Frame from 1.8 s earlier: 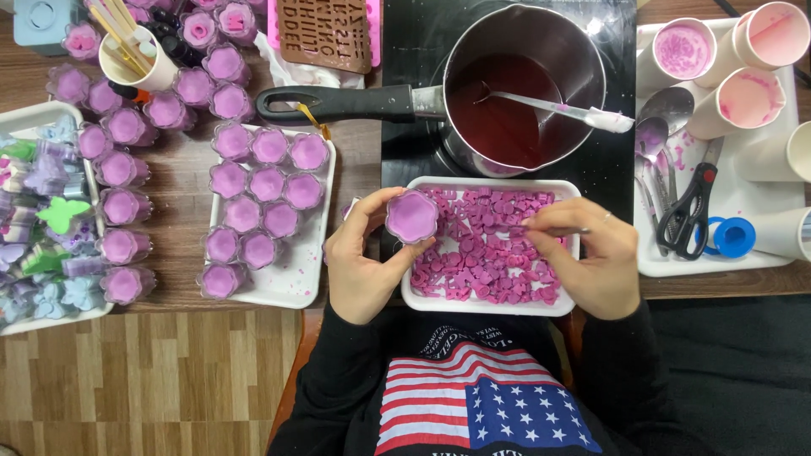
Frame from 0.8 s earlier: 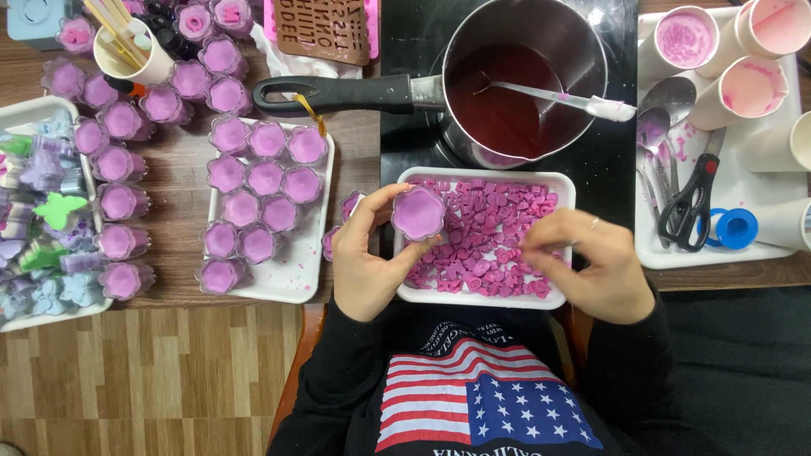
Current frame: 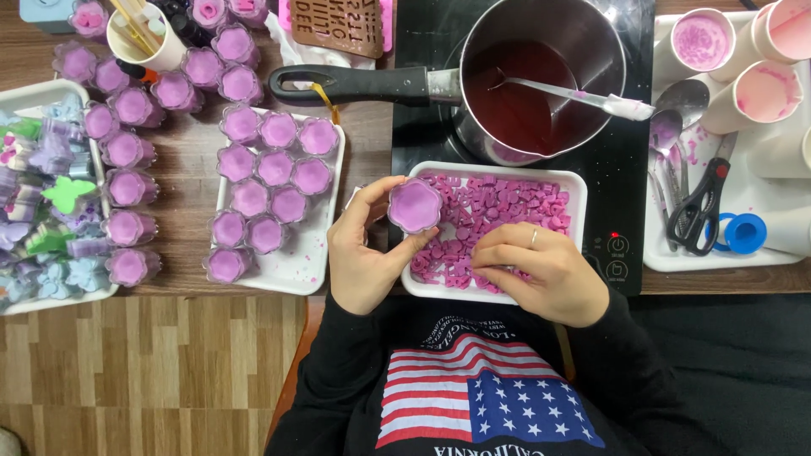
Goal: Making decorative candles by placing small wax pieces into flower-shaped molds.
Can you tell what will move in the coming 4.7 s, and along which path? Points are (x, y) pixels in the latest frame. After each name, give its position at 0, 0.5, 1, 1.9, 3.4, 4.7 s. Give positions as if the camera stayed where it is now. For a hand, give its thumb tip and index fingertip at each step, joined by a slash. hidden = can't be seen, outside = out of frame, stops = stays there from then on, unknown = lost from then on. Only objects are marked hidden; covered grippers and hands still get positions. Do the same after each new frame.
flower-shaped cup of purple wax: (414, 205) (402, 204) (398, 205) (394, 205) (409, 206) (456, 228)
metal tweezers: (520, 248) (522, 235) (498, 214) (479, 215) (510, 200) (503, 232)
pink wax letter O: hidden hidden hidden hidden (449, 197) (452, 231)
left hand: (435, 232)/(404, 180) (422, 229)/(390, 177) (418, 228)/(386, 179) (415, 228)/(381, 179) (428, 228)/(395, 181) (463, 254)/(442, 199)
right hand: (482, 274)/(479, 263) (503, 239)/(502, 227) (478, 216)/(471, 198) (461, 219)/(453, 204) (498, 205)/(499, 188) (491, 237)/(486, 221)

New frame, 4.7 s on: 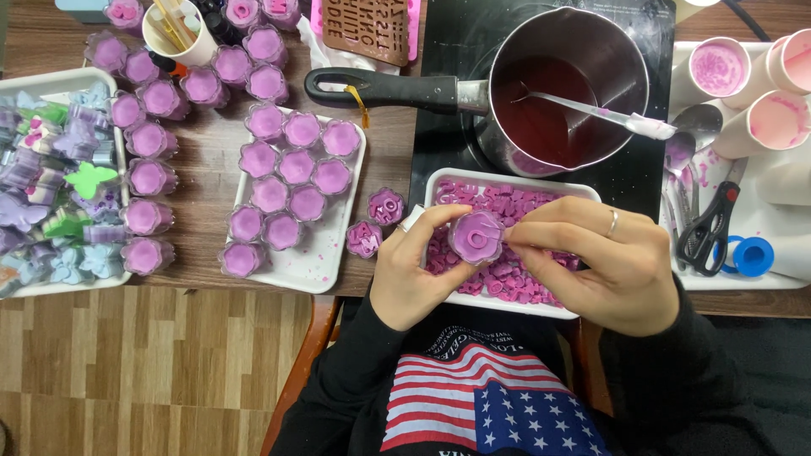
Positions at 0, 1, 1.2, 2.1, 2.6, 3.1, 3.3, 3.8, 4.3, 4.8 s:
flower-shaped cup of purple wax: (478, 237) (482, 240) (480, 240) (457, 224) stops
metal tweezers: (530, 243) (542, 242) (571, 245) (583, 247) (575, 232) (607, 229) (591, 232) (620, 226) (574, 245) (592, 248)
pink wax letter O: (478, 239) (481, 241) (480, 240) (458, 226) stops
left hand: (482, 263)/(466, 208) (485, 265)/(471, 210) (486, 267)/(469, 210) (472, 248)/(448, 195) stops
right hand: (516, 248)/(513, 232) (515, 237)/(519, 224) (546, 229)/(555, 219) (565, 247)/(571, 238) (555, 233)/(559, 223) (582, 225)/(589, 219) (569, 230)/(573, 222) (600, 220)/(607, 213) (553, 252)/(554, 238) (567, 254)/(571, 242)

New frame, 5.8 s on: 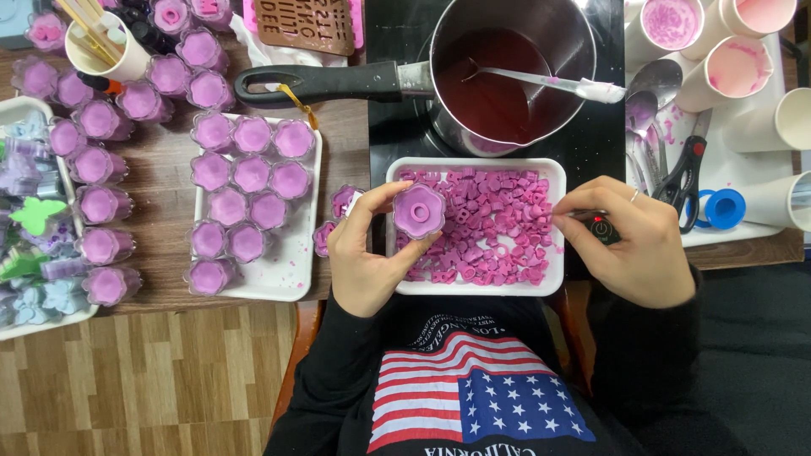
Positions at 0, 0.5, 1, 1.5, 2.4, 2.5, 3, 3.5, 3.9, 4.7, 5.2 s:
metal tweezers: (573, 215) (542, 225) (522, 240) (524, 234) (534, 216) (539, 213) (526, 204) (512, 197) (535, 199) (525, 214) (525, 221)
right hand: (555, 220)/(560, 209) (526, 233)/(523, 220) (505, 249)/(502, 236) (508, 243)/(502, 230) (518, 223)/(517, 210) (523, 220)/(522, 206) (508, 212)/(507, 199) (497, 204)/(497, 190) (528, 197)/(530, 182) (508, 224)/(507, 208) (508, 233)/(506, 219)

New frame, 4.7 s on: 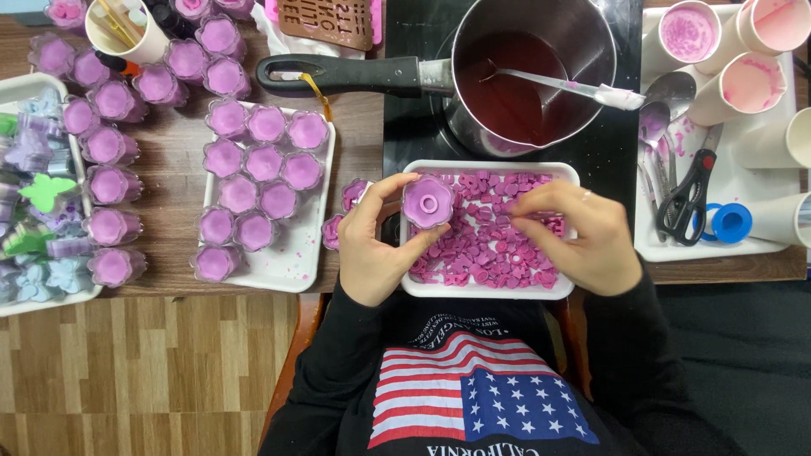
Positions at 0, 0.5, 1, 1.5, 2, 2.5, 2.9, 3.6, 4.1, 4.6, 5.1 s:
metal tweezers: (537, 215) (538, 223) (521, 224) (516, 238) (484, 261) (487, 261) (490, 261) (491, 242) (485, 265) stops
right hand: (520, 225)/(520, 209) (519, 233)/(519, 219) (502, 232)/(503, 219) (497, 248)/(495, 237) (468, 267)/(464, 256) (455, 278)/(450, 267) (469, 265)/(466, 255) (470, 244)/(471, 233) (465, 266)/(463, 257) (464, 269)/(461, 262) (464, 272)/(457, 265)

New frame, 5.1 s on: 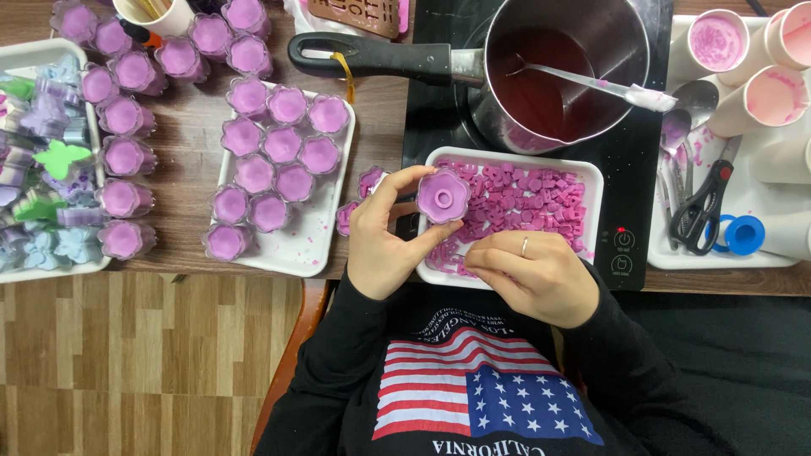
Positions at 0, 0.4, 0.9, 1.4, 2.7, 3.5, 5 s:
flower-shaped cup of purple wax: (444, 196) (445, 197) (444, 197) (443, 199) (492, 256) (489, 252) (426, 187)
metal tweezers: (498, 262) (498, 260) (498, 258) (508, 257) hidden (565, 253) (552, 194)
pink wax letter O: (445, 199) (446, 200) (445, 200) (445, 201) (493, 253) (490, 248) (425, 184)
pink wax letter L: hidden hidden hidden hidden (478, 264) (474, 261) (413, 201)
left hand: (458, 225)/(433, 168) (459, 225)/(434, 169) (458, 226)/(433, 170) (459, 228)/(434, 170) (482, 289)/(494, 223) (473, 280)/(489, 218) (442, 222)/(419, 161)
right hand: (479, 269)/(472, 261) (480, 265)/(475, 257) (479, 262)/(475, 254) (493, 262)/(487, 253) (543, 284)/(534, 268) (562, 248)/(567, 236) (535, 200)/(534, 186)

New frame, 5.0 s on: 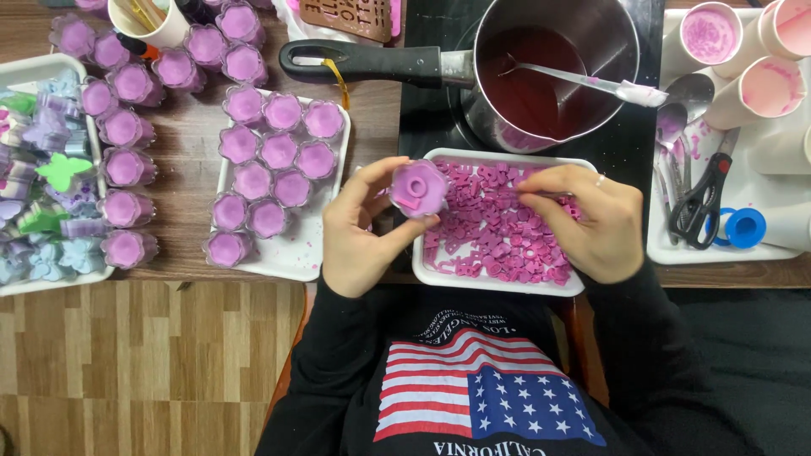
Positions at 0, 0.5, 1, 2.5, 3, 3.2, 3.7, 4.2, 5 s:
flower-shaped cup of purple wax: (418, 189) (416, 193) (438, 196) (442, 195) (441, 194) (441, 195) (448, 202) stops
metal tweezers: (545, 193) (519, 196) (520, 233) (505, 238) (528, 229) (537, 225) (560, 215) (579, 209) (571, 233)
pink wax letter O: (417, 186) (415, 190) (437, 193) (440, 193) (439, 193) (440, 194) stops
pink wax letter L: (405, 203) (405, 205) (427, 207) (429, 205) (428, 205) (429, 205) (436, 215) stops
left hand: (435, 223)/(410, 163) (431, 225)/(405, 164) (448, 229)/(430, 168) (450, 228)/(432, 166) (449, 227)/(431, 166) (451, 229)/(433, 167) (458, 236)/(440, 175) stops
right hand: (528, 198)/(527, 185) (501, 203)/(496, 188) (506, 244)/(502, 232) (488, 245)/(483, 234) (471, 242)/(466, 230) (480, 245)/(478, 234) (540, 226)/(537, 212) (563, 213)/(566, 201) (556, 245)/(551, 230)

